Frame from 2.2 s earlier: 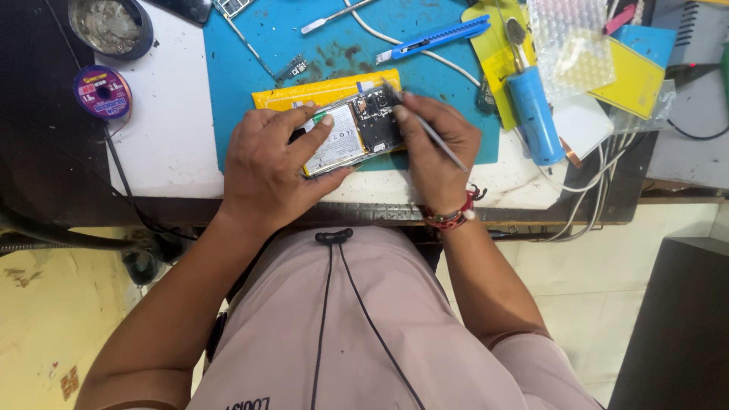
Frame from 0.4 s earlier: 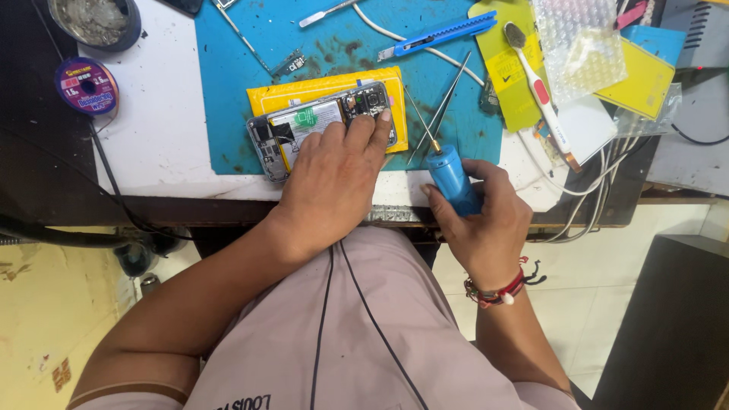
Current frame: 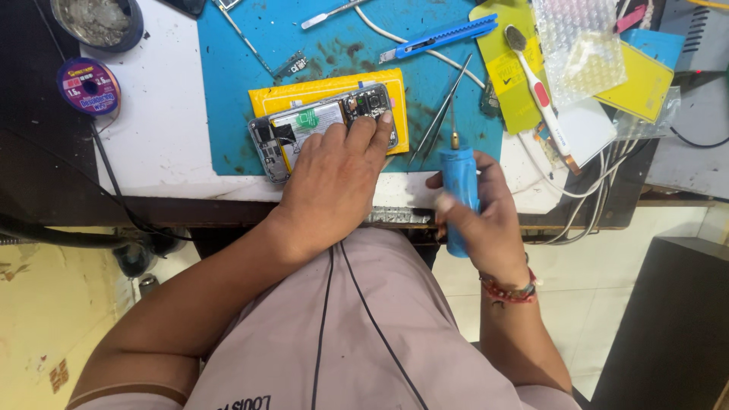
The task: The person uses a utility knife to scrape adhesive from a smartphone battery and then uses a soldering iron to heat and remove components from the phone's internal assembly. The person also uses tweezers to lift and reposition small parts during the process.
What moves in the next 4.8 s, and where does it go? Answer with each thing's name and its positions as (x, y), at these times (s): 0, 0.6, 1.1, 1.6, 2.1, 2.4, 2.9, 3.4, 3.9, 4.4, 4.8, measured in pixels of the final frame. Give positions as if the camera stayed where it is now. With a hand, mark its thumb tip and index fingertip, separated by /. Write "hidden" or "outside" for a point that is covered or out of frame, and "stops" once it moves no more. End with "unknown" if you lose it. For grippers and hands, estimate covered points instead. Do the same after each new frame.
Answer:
blue electric tool with thin metal tip: (460, 198) (448, 191) (445, 191) (444, 190) (446, 192) (444, 193) (436, 194) stops
right hand: (446, 193)/(451, 166) (423, 191)/(454, 170) (423, 190)/(450, 170) (423, 191)/(449, 169) (424, 193)/(451, 169) (424, 196)/(451, 172) stops

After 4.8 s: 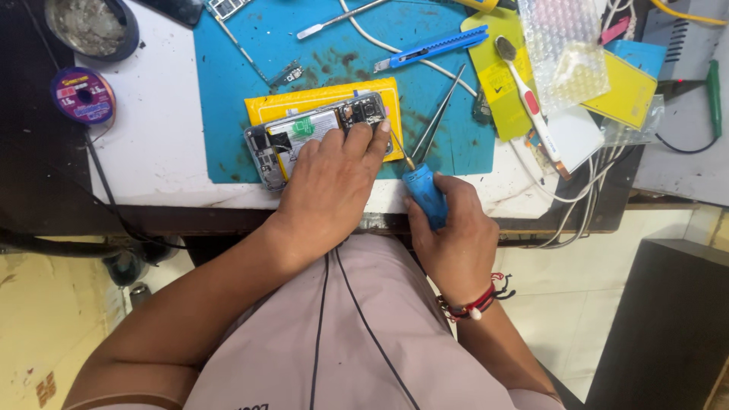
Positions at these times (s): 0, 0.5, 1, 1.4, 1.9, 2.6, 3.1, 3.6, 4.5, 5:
blue electric tool with thin metal tip: (429, 200) (430, 201) (430, 198) (431, 202) (428, 205) (428, 227) (433, 241) (429, 218) (435, 222) (430, 218)
left hand: (360, 172)/(381, 123) (360, 172)/(383, 122) (360, 173)/(381, 121) (360, 173)/(382, 121) (360, 173)/(382, 121) (359, 172)/(382, 123) (340, 176)/(317, 98) (353, 171)/(360, 125) (359, 168)/(378, 126) (359, 168)/(377, 126)
right hand: (413, 202)/(437, 179) (415, 203)/(439, 178) (415, 201)/(440, 176) (416, 204)/(440, 180) (411, 206)/(437, 185) (406, 227)/(438, 207) (413, 238)/(444, 220) (407, 216)/(438, 199) (417, 220)/(444, 203) (409, 215)/(439, 198)

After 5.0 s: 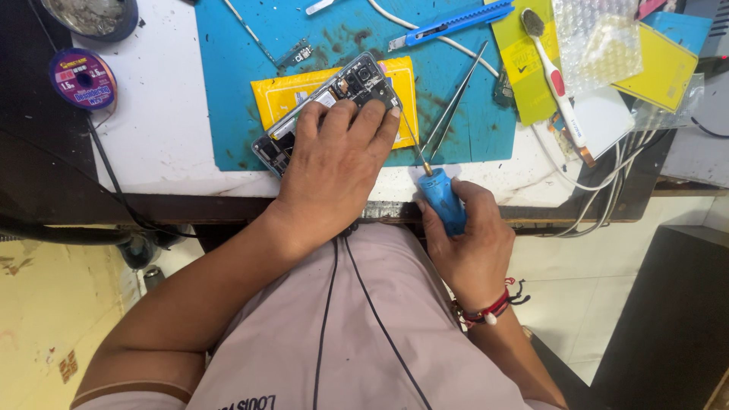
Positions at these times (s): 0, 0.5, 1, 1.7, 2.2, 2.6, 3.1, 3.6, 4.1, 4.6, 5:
opened smartphone with exposed battery: (327, 120) (327, 119) (327, 119) (328, 118) (328, 119) (327, 121) (329, 123) (329, 123) (337, 140) (339, 140) (321, 115)
blue electric tool with thin metal tip: (445, 206) (444, 205) (444, 204) (445, 201) (440, 188) (439, 175) (438, 249) (473, 219) (407, 136) (478, 207) (487, 210)
left hand: (372, 153)/(391, 108) (372, 153)/(391, 107) (372, 153)/(391, 107) (374, 151)/(392, 106) (373, 155)/(392, 107) (368, 156)/(396, 114) (322, 234)/(329, 224) (152, 140)/(153, 134) (351, 226)/(343, 188) (388, 205)/(385, 153) (380, 181)/(368, 137)
right hand: (424, 203)/(456, 185) (422, 202)/(456, 183) (422, 201)/(455, 182) (424, 198)/(453, 178) (423, 188)/(450, 163) (416, 179)/(449, 154) (419, 274)/(429, 229) (453, 223)/(463, 186) (407, 131)/(411, 102) (453, 215)/(479, 186) (459, 216)/(489, 187)

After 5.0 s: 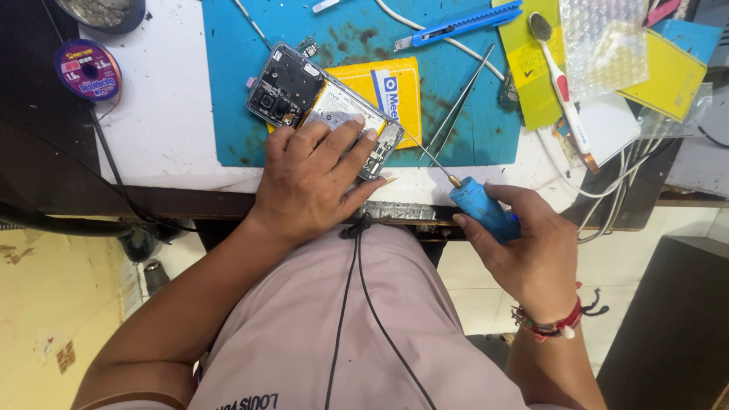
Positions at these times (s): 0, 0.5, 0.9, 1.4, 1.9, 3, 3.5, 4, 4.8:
blue electric tool with thin metal tip: (489, 214) (470, 205) (445, 190) (417, 165) (402, 150) (407, 143) (484, 222) (459, 211) (433, 190)
left hand: (381, 182)/(371, 137) (382, 179)/(373, 135) (381, 180)/(372, 136) (377, 180)/(368, 138) (379, 180)/(366, 140) (379, 179)/(367, 140) (384, 183)/(370, 141) (353, 140)/(330, 89) (369, 150)/(365, 101)
right hand: (460, 219)/(491, 191) (451, 207)/(471, 180) (426, 194)/(447, 165) (403, 176)/(420, 141) (386, 162)/(404, 128) (396, 157)/(409, 120) (465, 225)/(490, 200) (434, 212)/(468, 189) (416, 191)/(441, 166)

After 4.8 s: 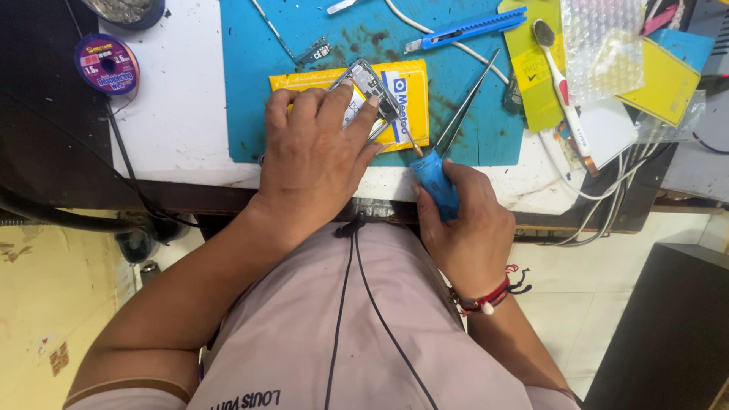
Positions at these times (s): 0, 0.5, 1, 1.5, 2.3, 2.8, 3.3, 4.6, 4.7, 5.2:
opened smartphone with exposed battery: (330, 126) (332, 127) (333, 129) (335, 128) (333, 124) (330, 128) (330, 124) (320, 115) (307, 113) (313, 116)
blue electric tool with thin metal tip: (439, 189) (430, 175) (427, 171) (445, 184) (446, 226) (462, 213) (470, 200) (558, 126) stops
left hand: (377, 149)/(374, 101) (377, 149)/(373, 100) (377, 149)/(374, 100) (377, 153)/(372, 99) (363, 148)/(361, 99) (356, 152)/(368, 114) (363, 145)/(351, 79) (380, 173)/(375, 110) (377, 174)/(369, 111) (376, 170)/(364, 101)
right hand: (422, 190)/(446, 166) (412, 178)/(434, 150) (411, 176)/(433, 146) (426, 186)/(451, 160) (425, 227)/(453, 206) (438, 211)/(470, 191) (451, 194)/(483, 177) (402, 137)/(402, 107) (398, 145)/(390, 110) (398, 147)/(388, 107)

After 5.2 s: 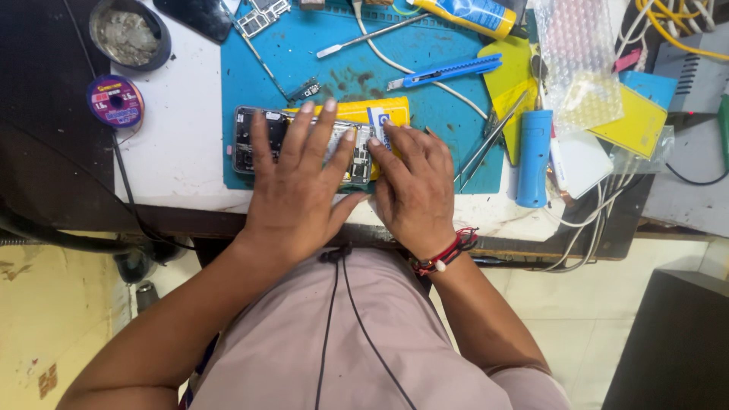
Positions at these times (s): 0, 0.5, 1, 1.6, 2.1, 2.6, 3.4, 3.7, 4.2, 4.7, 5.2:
opened smartphone with exposed battery: (303, 147) (302, 146) (303, 145) (304, 139) (304, 140) (306, 150) (303, 155) (304, 148) (326, 142) (326, 140) (332, 140)
left hand: (363, 198)/(351, 134) (354, 193)/(350, 156) (360, 189)/(350, 125) (355, 187)/(352, 130) (352, 189)/(353, 129) (349, 201)/(338, 167) (347, 203)/(340, 175) (346, 201)/(339, 168) (361, 192)/(348, 119) (380, 190)/(368, 107) (356, 179)/(347, 102)
right hand: (383, 176)/(372, 140) (385, 175)/(372, 140) (383, 175)/(372, 138) (384, 174)/(373, 139) (385, 172)/(374, 139) (372, 172)/(373, 145) (360, 175)/(359, 138) (357, 168)/(355, 128) (371, 155)/(372, 113) (371, 152)/(375, 114) (368, 146)/(373, 112)

